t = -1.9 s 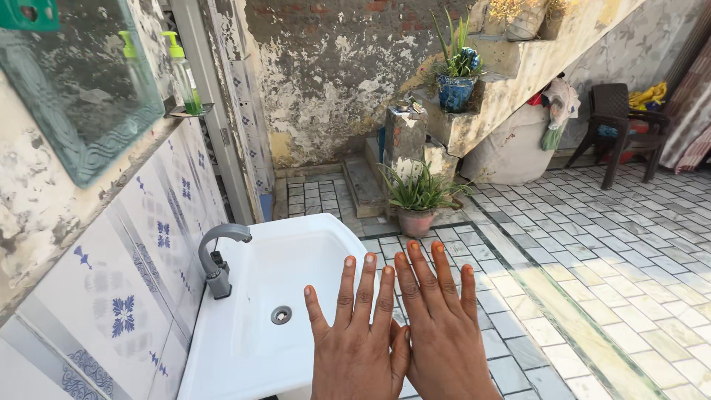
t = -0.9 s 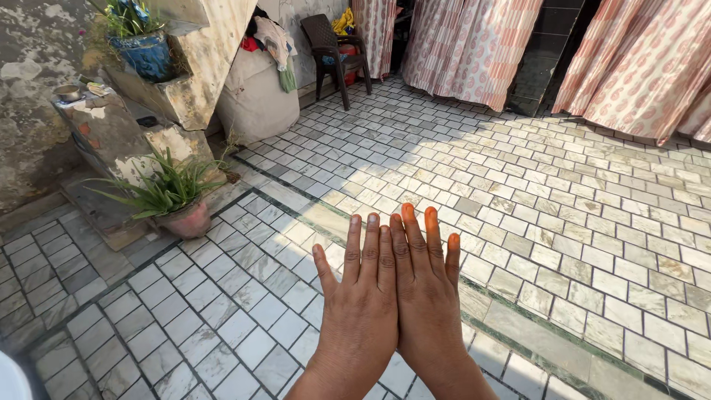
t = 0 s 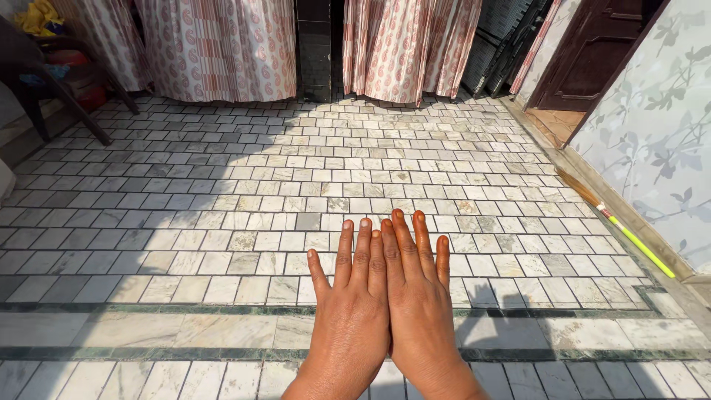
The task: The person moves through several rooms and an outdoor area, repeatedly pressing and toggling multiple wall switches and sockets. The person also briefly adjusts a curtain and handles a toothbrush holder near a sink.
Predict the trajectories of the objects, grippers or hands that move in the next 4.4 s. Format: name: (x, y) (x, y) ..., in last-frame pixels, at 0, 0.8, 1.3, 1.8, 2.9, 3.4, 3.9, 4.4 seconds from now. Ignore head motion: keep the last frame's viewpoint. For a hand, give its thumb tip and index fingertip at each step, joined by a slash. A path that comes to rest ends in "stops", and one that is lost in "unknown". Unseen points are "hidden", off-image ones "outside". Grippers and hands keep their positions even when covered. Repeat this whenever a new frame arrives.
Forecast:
left hand: (379, 293)/(377, 232) (429, 121)/(438, 93) (452, 76)/(455, 54) (456, 35)/(463, 28) (507, 5)/outside outside outside outside
right hand: (391, 286)/(387, 223) (428, 113)/(445, 85) (449, 64)/(459, 57) (454, 35)/(465, 14) (515, 5)/outside outside outside outside

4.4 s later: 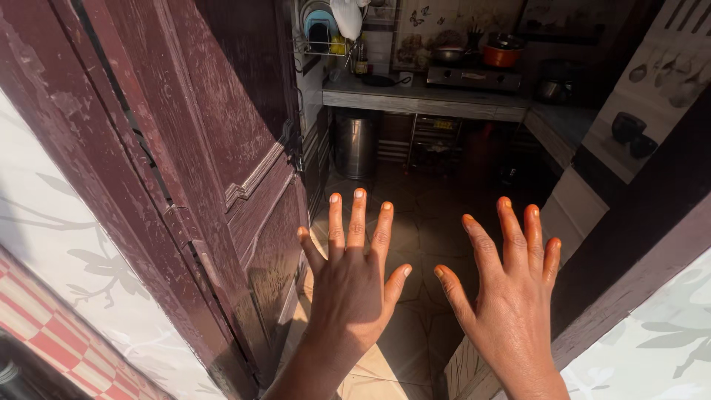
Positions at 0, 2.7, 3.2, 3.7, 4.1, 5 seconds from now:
left hand: (411, 266)/(388, 203) outside outside outside outside outside
right hand: (439, 274)/(470, 224) outside outside outside outside outside

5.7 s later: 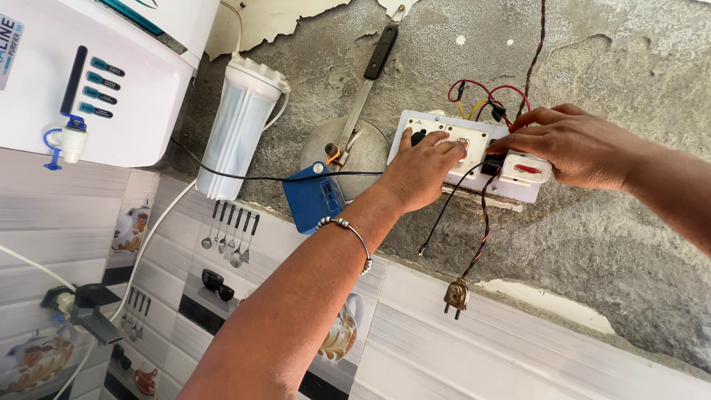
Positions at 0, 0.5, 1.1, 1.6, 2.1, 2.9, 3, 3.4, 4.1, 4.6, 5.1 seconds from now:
left hand: (436, 177)/(463, 150) (437, 173)/(462, 149) (436, 174)/(463, 149) (435, 172)/(458, 159) (432, 179)/(451, 169) (433, 180)/(454, 167) (434, 181)/(454, 167) (432, 178)/(456, 163) (564, 263)/(582, 192) outside outside
right hand: (552, 155)/(483, 144) (546, 164)/(484, 140) (525, 173)/(483, 144) (537, 167)/(484, 154) (526, 177)/(484, 157) (531, 175)/(487, 158) (534, 169)/(486, 158) (554, 147)/(491, 138) (567, 252)/(580, 197) outside outside

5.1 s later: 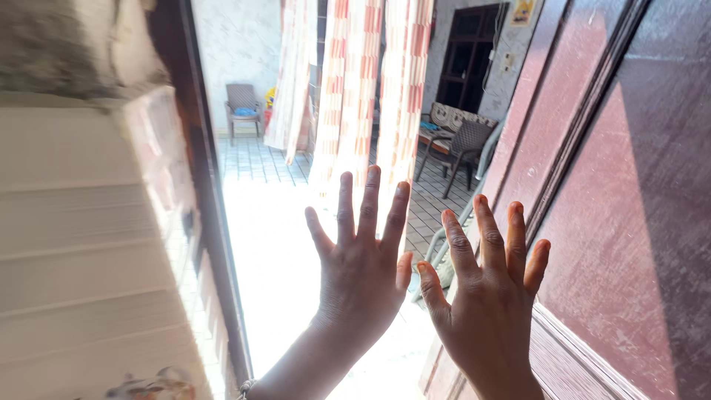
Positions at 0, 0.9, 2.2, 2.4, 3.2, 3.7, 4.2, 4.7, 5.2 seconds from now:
left hand: (407, 258)/(402, 186) (428, 158)/(422, 124) (428, 122)/(429, 106) (426, 128)/(425, 116) (432, 106)/(428, 96) (458, 96)/(455, 86) (487, 96)/(485, 86) (501, 96)/(500, 87) (510, 91)/(509, 83)
right hand: (419, 266)/(447, 217) (428, 169)/(442, 148) (428, 120)/(435, 111) (425, 119)/(433, 111) (450, 108)/(456, 102) (466, 96)/(473, 88) (492, 96)/(498, 89) (506, 97)/(510, 91) (514, 94)/(518, 89)

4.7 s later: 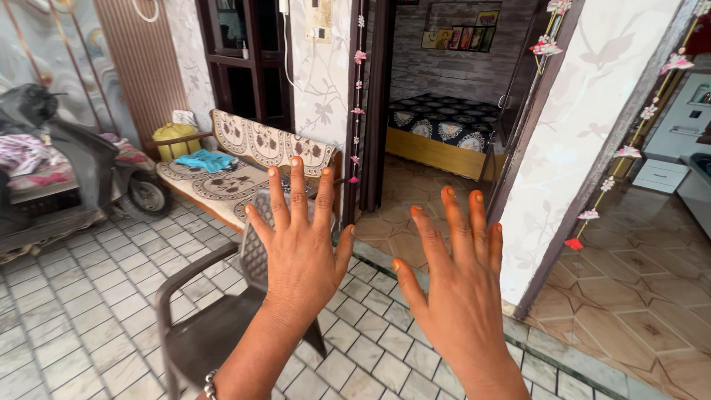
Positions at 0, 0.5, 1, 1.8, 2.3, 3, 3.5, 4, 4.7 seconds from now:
left hand: (348, 227)/(323, 169) (363, 121)/(352, 89) (370, 97)/(362, 74) (342, 83)/(336, 65) (335, 67)/(331, 52) (330, 56)/(327, 43) (329, 47)/(326, 36) (328, 42)/(324, 33) (329, 41)/(328, 32)
right hand: (397, 261)/(418, 209) (385, 135)/(395, 112) (394, 107)/(398, 91) (349, 87)/(352, 74) (344, 48)/(347, 34) (333, 35)/(331, 21) stops

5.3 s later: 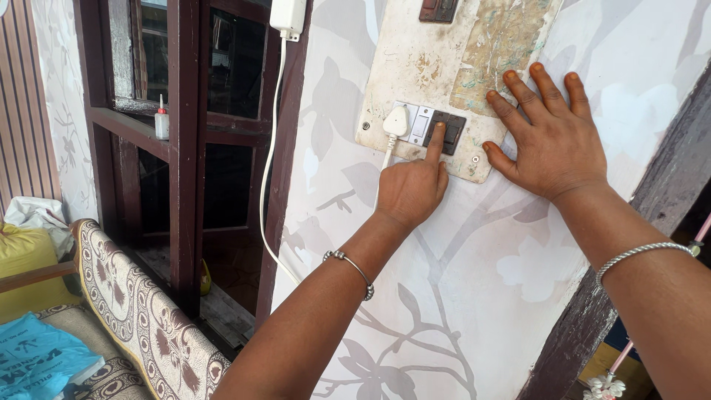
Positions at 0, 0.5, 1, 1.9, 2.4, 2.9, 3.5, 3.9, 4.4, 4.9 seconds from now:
left hand: (442, 165)/(436, 124) (441, 159)/(438, 125) (469, 104)/(428, 56) (418, 36)/(417, 38) (426, 42)/outside (428, 41)/outside (444, 68)/(462, 3) (492, 116)/(491, 49) outside outside
right hand: (485, 144)/(491, 95) (485, 144)/(491, 95) (486, 143)/(499, 86) (487, 145)/(499, 89) (485, 146)/(497, 90) (485, 146)/(497, 91) (487, 146)/(500, 91) (518, 131)/(527, 75) outside/(656, 230) outside

